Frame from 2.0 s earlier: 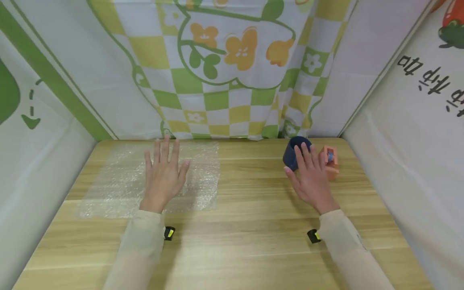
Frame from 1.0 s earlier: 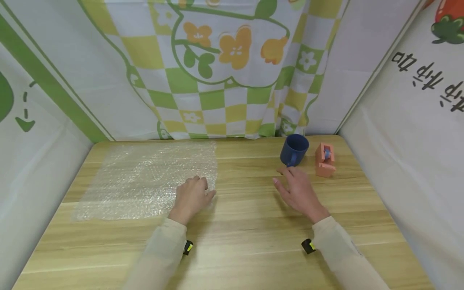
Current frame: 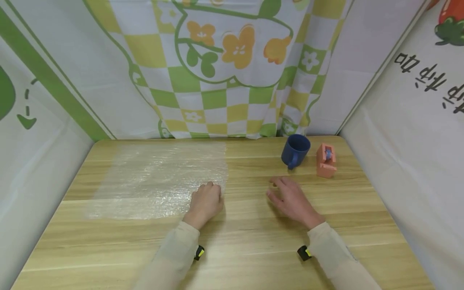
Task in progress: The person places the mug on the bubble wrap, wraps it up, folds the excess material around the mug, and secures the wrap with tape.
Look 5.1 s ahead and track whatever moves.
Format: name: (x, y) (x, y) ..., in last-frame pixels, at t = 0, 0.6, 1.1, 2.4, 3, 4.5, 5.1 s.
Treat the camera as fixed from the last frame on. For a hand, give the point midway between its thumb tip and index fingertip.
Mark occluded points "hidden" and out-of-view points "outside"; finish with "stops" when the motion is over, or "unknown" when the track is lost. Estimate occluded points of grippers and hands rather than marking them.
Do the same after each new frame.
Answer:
clear bubble wrap sheet: (164, 177) (181, 183) (182, 184) (182, 184) (201, 183) (231, 182) (231, 182)
left hand: (212, 199) (231, 203) (230, 197) (183, 179) (185, 179) (194, 189) (197, 199)
right hand: (261, 185) (258, 190) (250, 196) (232, 197) (253, 186) (279, 189) (287, 171)

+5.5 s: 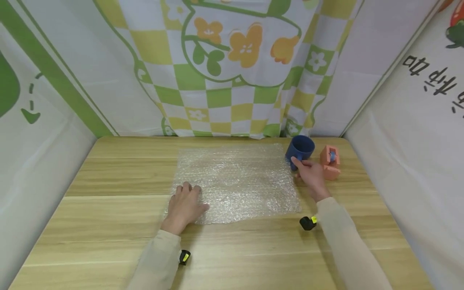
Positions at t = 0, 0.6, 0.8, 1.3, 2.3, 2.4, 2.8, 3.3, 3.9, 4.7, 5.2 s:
clear bubble wrap sheet: (233, 182) (233, 182) (233, 182) (233, 182) (233, 182) (235, 182) (242, 182) stops
dark blue mug: (299, 151) (300, 151) (300, 151) (300, 151) (302, 148) (300, 148) (284, 153) (264, 160) (248, 164) (245, 166) (244, 167)
left hand: (199, 198) (199, 197) (199, 197) (199, 197) (201, 197) (202, 197) (208, 197) stops
right hand: (287, 161) (288, 157) (287, 157) (288, 157) (293, 157) (291, 158) (278, 163) (259, 171) (245, 175) (241, 177) (241, 177)

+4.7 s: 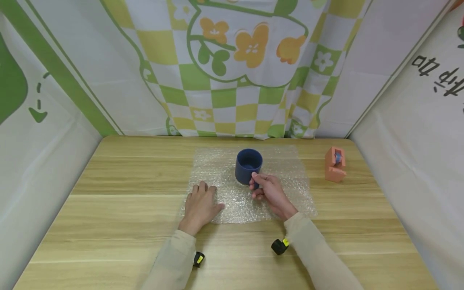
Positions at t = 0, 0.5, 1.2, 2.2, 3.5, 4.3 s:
right hand: (245, 177) (245, 177) (241, 179) (276, 197) (291, 199) (297, 202)

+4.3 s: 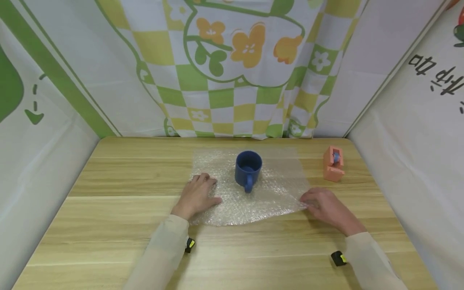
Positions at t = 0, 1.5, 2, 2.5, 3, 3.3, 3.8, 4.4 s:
clear bubble wrap sheet: (248, 185) (238, 188) stops
left hand: (213, 189) (216, 194) (216, 194) (216, 194) (216, 194) (216, 194) (216, 193) (197, 164)
right hand: (295, 202) (248, 153) (234, 153) (230, 156) (231, 156) (231, 160) (229, 167) (229, 166)

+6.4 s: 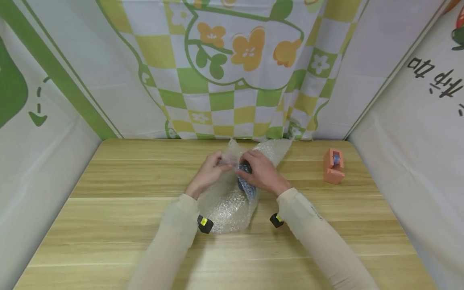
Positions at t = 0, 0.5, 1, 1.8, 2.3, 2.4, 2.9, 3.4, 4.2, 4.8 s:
clear bubble wrap sheet: (243, 184) (244, 184) (247, 183) (250, 181) (251, 181) (252, 180) (254, 178) (254, 178) (251, 179) (250, 180)
left hand: (224, 165) (229, 167) (236, 171) (242, 170) (243, 162) (244, 161) (248, 162) (249, 168) (249, 172) (248, 174)
right hand: (232, 167) (235, 166) (246, 157) (259, 176) (259, 175) (260, 175) (259, 174) (267, 173) (266, 176) (263, 170)

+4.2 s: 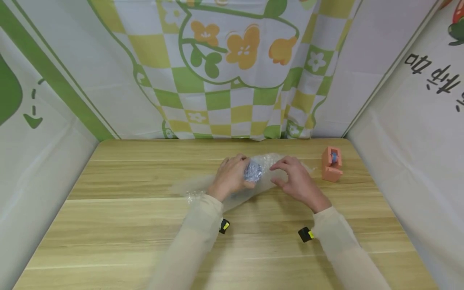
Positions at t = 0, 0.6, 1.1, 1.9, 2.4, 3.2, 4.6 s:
right hand: (264, 175) (260, 169) (256, 161) (256, 168) (258, 169) stops

